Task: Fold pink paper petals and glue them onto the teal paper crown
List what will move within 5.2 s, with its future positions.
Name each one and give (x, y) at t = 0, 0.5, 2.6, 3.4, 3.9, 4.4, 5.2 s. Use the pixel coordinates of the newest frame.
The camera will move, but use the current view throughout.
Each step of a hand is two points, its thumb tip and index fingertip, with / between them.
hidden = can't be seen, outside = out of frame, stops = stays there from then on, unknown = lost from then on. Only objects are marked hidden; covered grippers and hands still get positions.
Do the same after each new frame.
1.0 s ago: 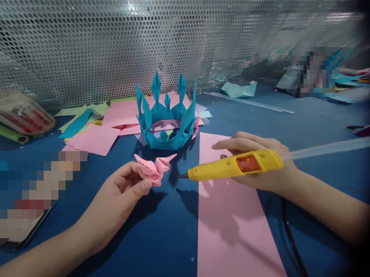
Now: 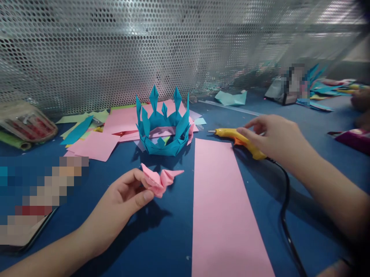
pink origami flower: (160, 179) (168, 210) (197, 141) (185, 168) (181, 166) (177, 163) (168, 158)
teal paper crown: (164, 132) (164, 132) (135, 132) (139, 148) hidden hidden (138, 140)
left hand: (182, 188)/(174, 188) (186, 200)/(179, 208) (195, 139)/(195, 134) (182, 158)/(184, 151) unknown
right hand: (257, 130)/(264, 135) (186, 202)/(185, 206) (234, 152)/(229, 167) (224, 185)/(214, 191) (216, 183)/(207, 188) (213, 178)/(197, 177) (206, 166)/(195, 154)

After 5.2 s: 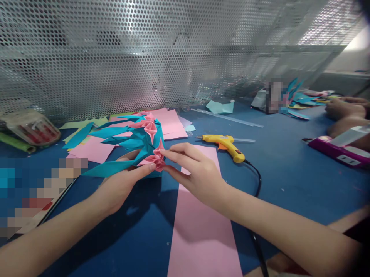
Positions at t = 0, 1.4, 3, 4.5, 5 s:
pink origami flower: (157, 158) (160, 165) (161, 164) (163, 157) (163, 165)
teal paper crown: (134, 145) (140, 146) (143, 143) (154, 139) (151, 144)
left hand: (181, 161)/(177, 151) (182, 168)/(178, 162) (179, 173)/(168, 154) (159, 148)/(156, 152) (173, 162)/(173, 161)
right hand: (186, 165)/(178, 155) (177, 175)/(181, 172) (181, 165)/(183, 167) (187, 165)/(181, 159) (188, 166)/(181, 165)

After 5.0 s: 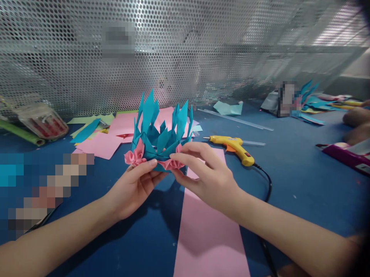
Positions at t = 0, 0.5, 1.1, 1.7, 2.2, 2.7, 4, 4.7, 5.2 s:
pink origami flower: (173, 162) (174, 164) (171, 166) (169, 163) (168, 163) (182, 149) hidden (192, 178) (182, 157)
teal paper crown: (162, 141) (162, 142) (162, 143) (158, 143) (158, 143) (162, 135) (170, 140) (175, 144) (162, 136)
left hand: (184, 160)/(182, 159) (183, 158)/(184, 157) (181, 156)/(182, 157) (172, 153)/(175, 153) (171, 154)/(174, 155) (166, 144)/(166, 152) (189, 179)/(183, 175) (189, 182)/(185, 176) (174, 152)/(175, 150)
right hand: (198, 165)/(192, 164) (200, 165)/(193, 168) (194, 167)/(188, 170) (197, 169)/(187, 161) (195, 170)/(186, 165) (210, 154)/(199, 145) (189, 175)/(194, 169) (193, 172)/(195, 174) (203, 158)/(200, 145)

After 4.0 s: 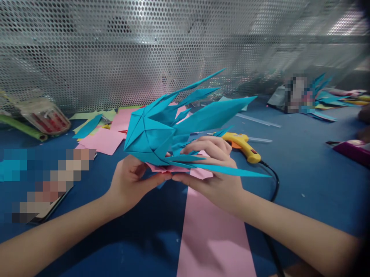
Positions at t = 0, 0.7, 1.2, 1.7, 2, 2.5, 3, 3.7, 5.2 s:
pink origami flower: hidden (196, 174) (185, 153) (180, 144) (168, 144) (156, 143) (136, 141) hidden hidden
teal paper crown: (173, 135) (179, 138) (164, 131) (158, 128) (156, 127) (155, 126) (156, 125) (163, 129) (169, 137)
left hand: (193, 175)/(187, 171) (193, 178)/(189, 172) (177, 147)/(178, 146) (167, 140)/(170, 139) (156, 134)/(160, 134) unknown
right hand: (193, 171)/(199, 165) (197, 168)/(199, 170) (207, 154)/(204, 140) (206, 158)/(205, 137) (203, 152)/(206, 151) (204, 142)/(198, 143) (204, 145)/(204, 148) (209, 142)/(203, 138) (213, 139)/(216, 141)

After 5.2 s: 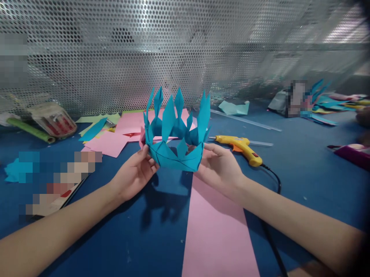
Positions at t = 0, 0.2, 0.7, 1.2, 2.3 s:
teal paper crown: (175, 140) (178, 139) (150, 107) hidden (150, 124)
left hand: (173, 143)/(179, 140) (173, 144)/(178, 142) (159, 119)/(164, 119) unknown
right hand: (216, 142)/(219, 144) (213, 138)/(213, 143) (213, 137)/(200, 140) (187, 224)/(182, 163) (194, 176)/(186, 162)

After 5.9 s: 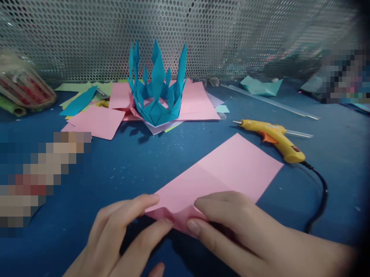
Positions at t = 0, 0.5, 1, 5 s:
right hand: (207, 220)/(222, 249) (209, 193)/(229, 210) (209, 188)/(225, 201) (201, 203)/(200, 177)

